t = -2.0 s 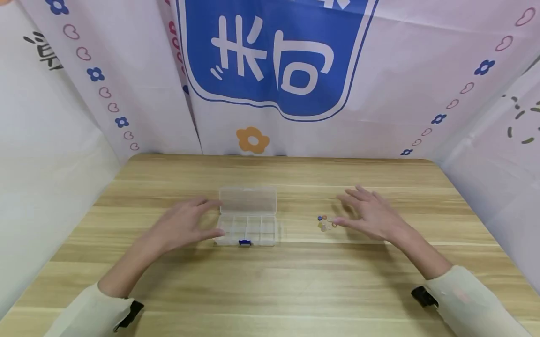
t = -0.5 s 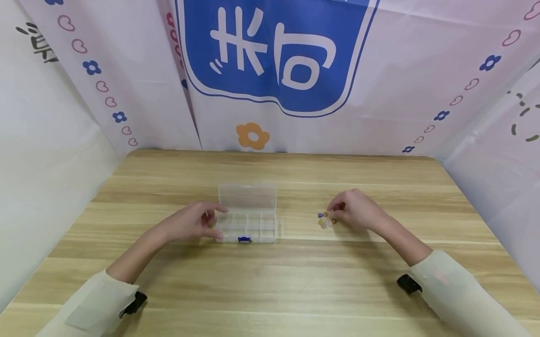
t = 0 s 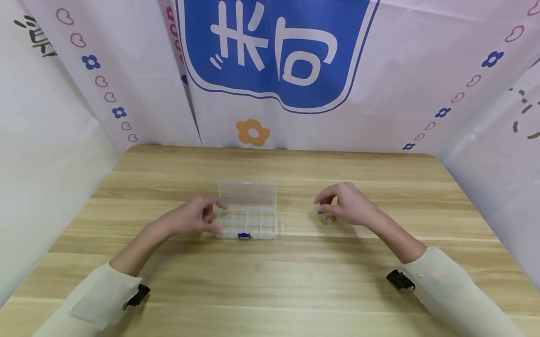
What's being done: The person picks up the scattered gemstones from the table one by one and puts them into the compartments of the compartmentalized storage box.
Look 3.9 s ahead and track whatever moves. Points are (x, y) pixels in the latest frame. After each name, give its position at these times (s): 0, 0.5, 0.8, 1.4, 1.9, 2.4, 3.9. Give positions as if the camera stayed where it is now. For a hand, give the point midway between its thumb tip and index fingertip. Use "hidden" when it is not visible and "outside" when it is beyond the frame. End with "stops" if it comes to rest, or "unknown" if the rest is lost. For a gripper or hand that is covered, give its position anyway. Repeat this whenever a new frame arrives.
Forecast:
white gemstone: (319, 205) (301, 206) (293, 208) (277, 212) (267, 213) (257, 214) (231, 211)
right hand: (310, 207) (293, 208) (285, 210) (270, 214) (261, 214) (251, 215) (226, 213)

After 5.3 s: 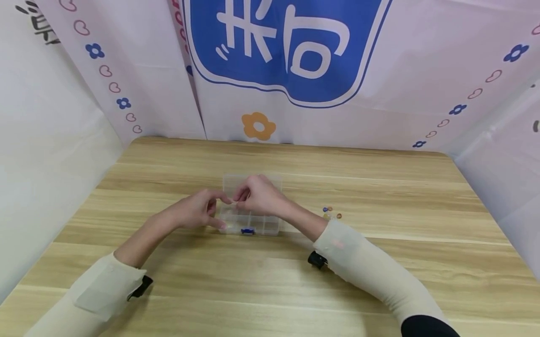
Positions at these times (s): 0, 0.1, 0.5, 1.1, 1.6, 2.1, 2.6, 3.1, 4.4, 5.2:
pinkish-orange gemstone: (330, 209) (330, 209) (330, 209) (330, 209) (330, 209) (330, 209) (330, 209) (330, 208) (322, 199) (309, 204)
right hand: (228, 205) (231, 204) (245, 206) (272, 204) (294, 201) (315, 202) (322, 207) (322, 208) (315, 202) (303, 205)

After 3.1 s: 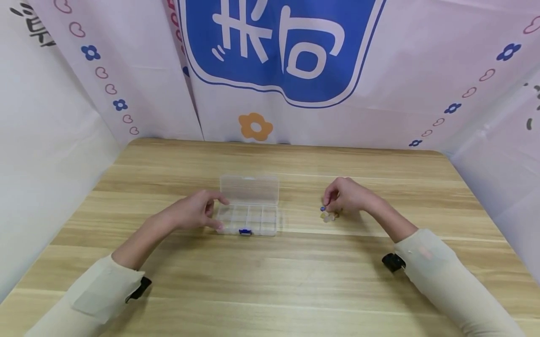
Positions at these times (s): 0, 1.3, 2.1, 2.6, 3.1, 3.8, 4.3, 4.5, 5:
pinkish-orange gemstone: (327, 207) (319, 199) (306, 203) (297, 205) (289, 206) (277, 209) (268, 211) (263, 213) (255, 214)
right hand: (320, 208) (312, 202) (300, 205) (291, 205) (283, 208) (272, 212) (262, 213) (258, 214) (249, 217)

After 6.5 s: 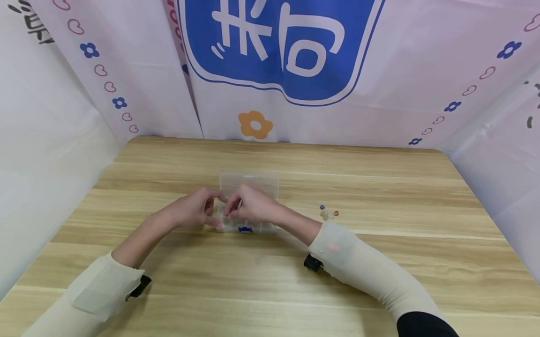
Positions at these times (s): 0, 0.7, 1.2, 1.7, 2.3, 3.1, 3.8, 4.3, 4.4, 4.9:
blue gemstone: (322, 207) (322, 207) hidden hidden hidden (323, 207) (320, 204) (318, 203) (317, 203) (312, 202)
right hand: (221, 217) (230, 212) (257, 209) (273, 204) (297, 202) (313, 207) (315, 205) (312, 205) (310, 204) (304, 202)

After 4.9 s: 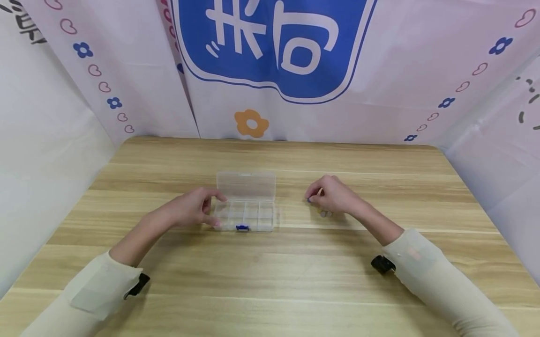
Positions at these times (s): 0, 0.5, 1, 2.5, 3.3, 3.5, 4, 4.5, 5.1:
blue gemstone: (308, 199) (304, 200) (301, 202) (277, 205) (262, 203) (260, 203) (252, 204) (243, 204) (239, 202)
right hand: (300, 200) (297, 201) (295, 205) (271, 206) (256, 205) (254, 206) (246, 206) (238, 204) (233, 202)

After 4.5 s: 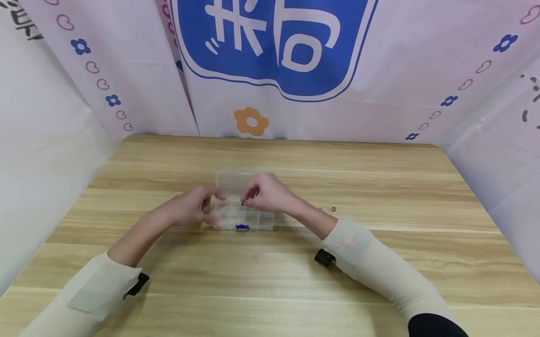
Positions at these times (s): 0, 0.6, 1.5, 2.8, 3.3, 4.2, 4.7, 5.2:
right hand: (237, 204) (233, 202) (249, 201) (297, 198) (311, 200) (316, 209) (316, 208) (315, 204)

